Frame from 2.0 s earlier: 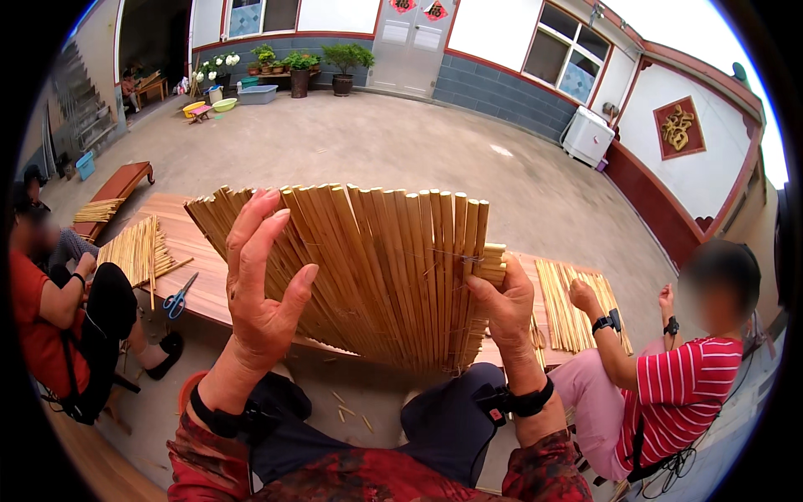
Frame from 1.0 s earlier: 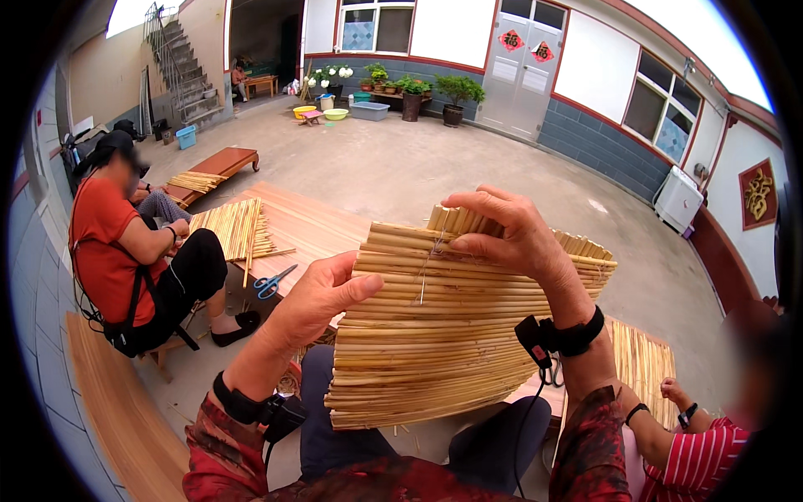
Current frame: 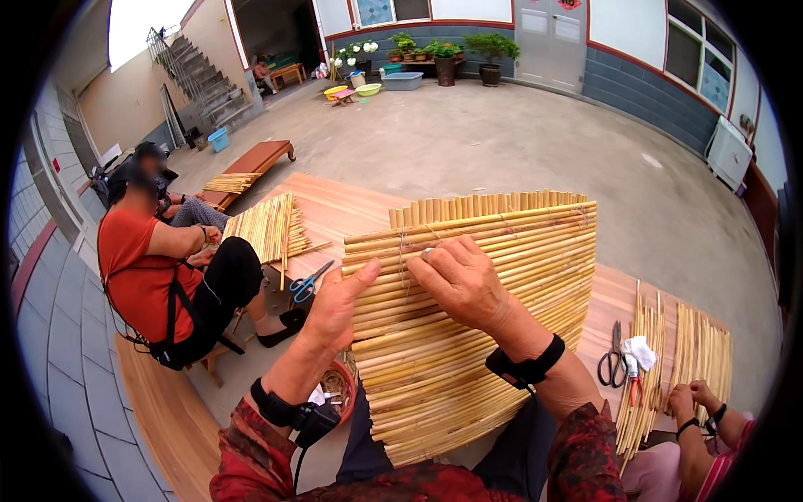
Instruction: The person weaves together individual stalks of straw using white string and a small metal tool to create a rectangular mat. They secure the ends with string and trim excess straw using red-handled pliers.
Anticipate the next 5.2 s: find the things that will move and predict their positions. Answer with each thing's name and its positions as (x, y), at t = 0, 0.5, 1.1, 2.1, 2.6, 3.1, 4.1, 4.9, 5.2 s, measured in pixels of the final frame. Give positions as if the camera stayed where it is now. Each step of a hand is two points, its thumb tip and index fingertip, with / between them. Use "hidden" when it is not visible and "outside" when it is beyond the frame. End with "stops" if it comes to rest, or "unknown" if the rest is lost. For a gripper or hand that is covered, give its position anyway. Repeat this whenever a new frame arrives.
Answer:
woven straw mat: (464, 320) (469, 322) (455, 321) (441, 308) (478, 272) (481, 310) (496, 326) stops
red-handled pliers: (635, 385) (635, 385) (635, 385) (635, 385) (635, 385) (635, 385) (640, 382) (647, 394) (524, 401)
metal needle with white string: (404, 266) (389, 270) (381, 257) hidden hidden hidden hidden hidden hidden
left hand: (374, 264)/(387, 253) (377, 260)/(387, 256) (363, 266)/(374, 262) (336, 258)/(347, 252) (373, 286)/(384, 277) (408, 348)/(412, 337) (434, 417)/(437, 425) (464, 411)/(469, 400) (514, 412)/(526, 410)
right hand: (426, 281)/(420, 264) (409, 286)/(406, 279) (401, 275)/(396, 268) (457, 292)/(459, 288) (443, 398)/(447, 394) (476, 398)/(476, 409) (648, 394)/(653, 389) (659, 419)/(658, 411) (556, 426)/(555, 418)

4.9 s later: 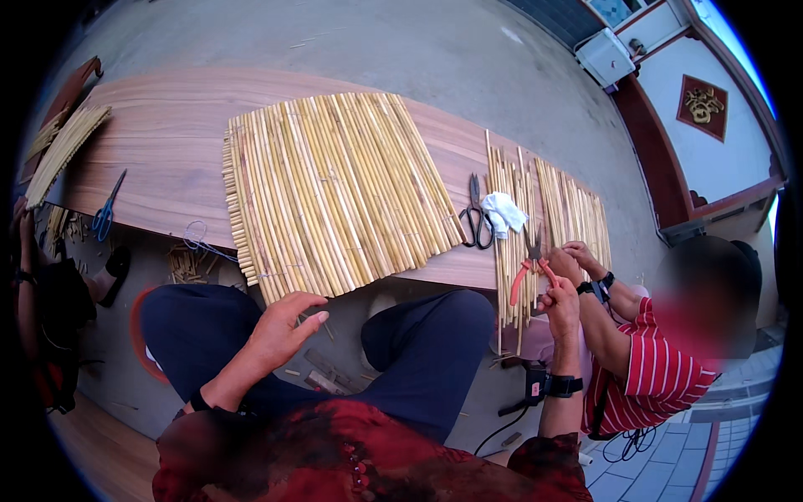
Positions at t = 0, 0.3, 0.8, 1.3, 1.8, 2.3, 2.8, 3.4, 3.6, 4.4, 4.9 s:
red-handled pliers: (533, 265) (404, 288) (320, 305) (312, 302) (308, 302) (306, 302) (304, 300) (304, 297) (301, 296) (303, 294) (359, 249)
metal needle with white string: hidden hidden hidden hidden hidden hidden hidden hidden hidden (278, 269) (339, 202)
left hand: (325, 318)/(325, 300) (388, 308)/(400, 299) (318, 310)/(331, 309) (306, 311)/(318, 320) (312, 317)/(320, 319) (308, 313)/(311, 323) (297, 301)/(299, 321) (260, 270)/(268, 283) (268, 268)/(280, 275) (285, 282)/(285, 274) (288, 283)/(289, 272)
right hand: (549, 290)/(546, 281) (443, 313)/(437, 303) (330, 325)/(338, 300) (311, 331)/(323, 305) (306, 336)/(323, 306) (299, 333)/(320, 307) (302, 324)/(319, 306) (304, 319)/(320, 305) (302, 316)/(317, 305) (303, 315)/(316, 301) (348, 272)/(357, 262)

